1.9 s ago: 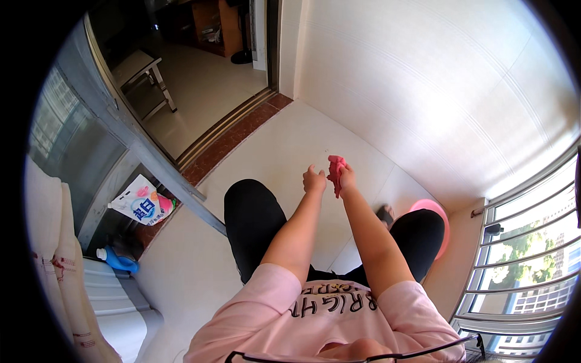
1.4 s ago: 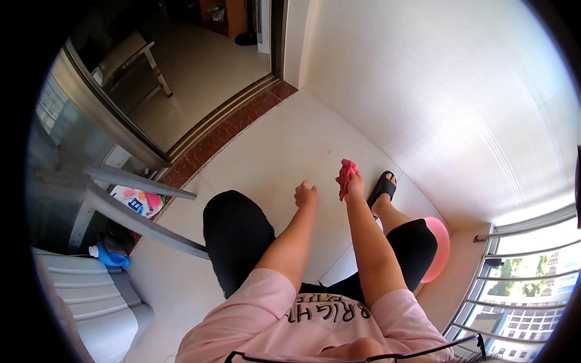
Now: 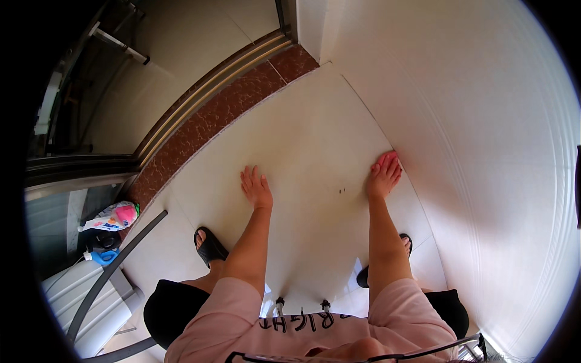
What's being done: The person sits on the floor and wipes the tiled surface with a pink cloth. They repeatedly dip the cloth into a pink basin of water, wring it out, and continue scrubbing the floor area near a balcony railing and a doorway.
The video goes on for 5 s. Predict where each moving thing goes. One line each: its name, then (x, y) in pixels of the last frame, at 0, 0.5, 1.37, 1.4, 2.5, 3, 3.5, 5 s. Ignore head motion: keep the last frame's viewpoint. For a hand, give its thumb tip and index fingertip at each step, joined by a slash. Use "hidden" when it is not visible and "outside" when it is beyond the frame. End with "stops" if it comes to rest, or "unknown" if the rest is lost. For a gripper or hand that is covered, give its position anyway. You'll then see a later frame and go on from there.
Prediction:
pink cloth: (389, 161) (341, 100) (321, 83) (320, 85) (340, 80) (336, 78) (338, 106) (364, 116)
right hand: (376, 165)/(389, 156) (330, 106)/(345, 93) (319, 92)/(320, 77) (319, 95)/(318, 79) (336, 86)/(336, 76) (330, 87)/(329, 74) (331, 114)/(333, 100) (356, 122)/(365, 107)

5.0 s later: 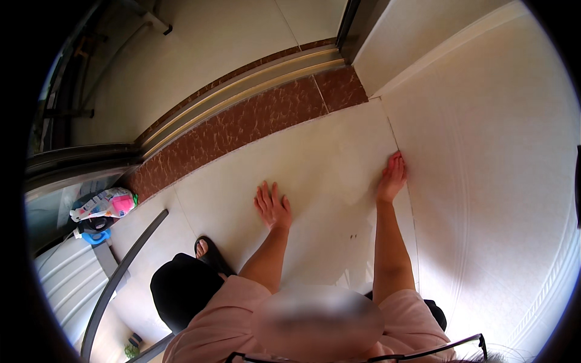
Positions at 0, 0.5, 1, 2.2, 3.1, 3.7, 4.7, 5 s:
pink cloth: (394, 163) (317, 154) (372, 117) (329, 189) (371, 218) (315, 195) (289, 194) (326, 195)
right hand: (384, 167)/(398, 155) (325, 162)/(324, 146) (363, 124)/(373, 110) (332, 197)/(328, 188) (362, 226)/(373, 216) (320, 199)/(316, 186) (290, 200)/(285, 188) (332, 199)/(333, 185)

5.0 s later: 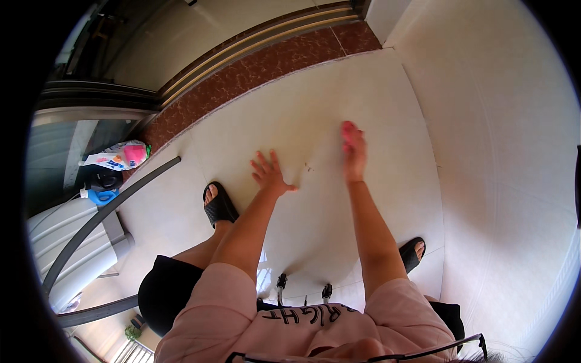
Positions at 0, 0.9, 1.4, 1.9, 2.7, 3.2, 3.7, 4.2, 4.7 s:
pink cloth: (349, 135) (352, 136) (328, 137) (380, 111) (288, 131) (366, 162) (391, 212) (339, 169) (372, 190)
right hand: (355, 138)/(356, 127) (362, 136)/(356, 128) (328, 142)/(326, 128) (370, 111)/(379, 100) (290, 135)/(278, 126) (369, 163)/(364, 151) (382, 212)/(391, 204) (327, 171)/(337, 158) (370, 193)/(372, 182)

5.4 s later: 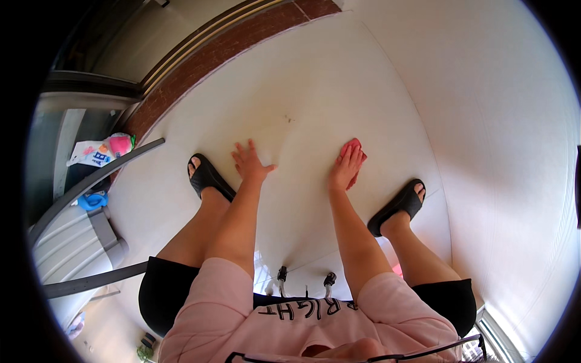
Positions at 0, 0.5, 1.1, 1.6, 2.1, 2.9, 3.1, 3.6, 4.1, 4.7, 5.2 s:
pink cloth: (352, 156) (309, 110) (332, 141) (346, 147) (329, 141) (346, 87) (334, 82) (324, 46) (296, 50) (220, 96) (186, 119)
left hand: (274, 168)/(249, 139) (281, 167)/(255, 138) (292, 171)/(279, 160) (273, 197)/(281, 199) (258, 186)/(261, 182) (279, 139)/(260, 139) (261, 142)/(239, 145) (241, 169)/(206, 168) (246, 176)/(210, 174) stops
right hand: (341, 158)/(352, 145) (306, 118)/(304, 105) (331, 144)/(331, 129) (346, 147)/(344, 131) (329, 141)/(325, 128) (345, 86)/(342, 75) (336, 78)/(332, 71) (322, 45)/(319, 39) (285, 57)/(287, 44) (215, 108)/(208, 94) (185, 130)/(176, 123)

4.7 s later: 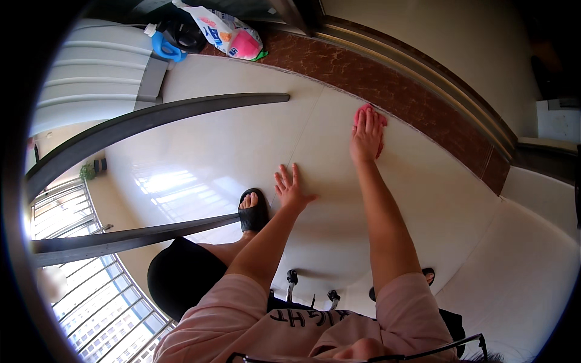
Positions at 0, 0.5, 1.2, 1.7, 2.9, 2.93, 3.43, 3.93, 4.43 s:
pink cloth: (369, 124) (324, 99) (320, 161) (344, 180) (376, 208) (373, 207) (373, 176) (408, 167) (335, 199)
left hand: (315, 199)/(294, 164) (316, 201)/(294, 166) (307, 199)/(290, 165) (314, 221)/(295, 186) unknown
right hand: (354, 127)/(363, 110) (312, 108)/(311, 91) (318, 176)/(307, 166) (348, 186)/(343, 177) (366, 214)/(373, 200) (362, 214)/(369, 200) (376, 182)/(375, 168) (408, 173)/(411, 160) (339, 204)/(331, 193)

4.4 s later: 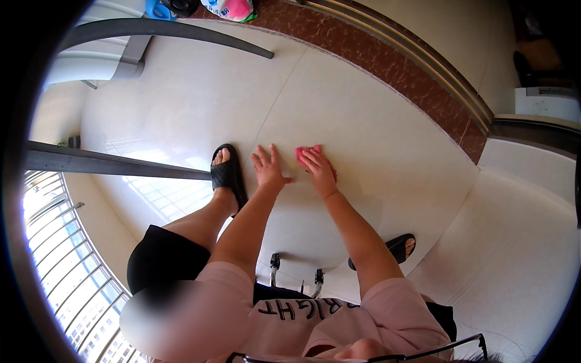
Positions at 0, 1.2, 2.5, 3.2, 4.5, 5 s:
pink cloth: (310, 158) (300, 111) (357, 178) (326, 187) (394, 193) (379, 161)
right hand: (314, 163)/(307, 152) (299, 120)/(290, 109) (361, 188)/(353, 181) (317, 195)/(320, 180) (396, 197)/(395, 197) (384, 160)/(387, 149)

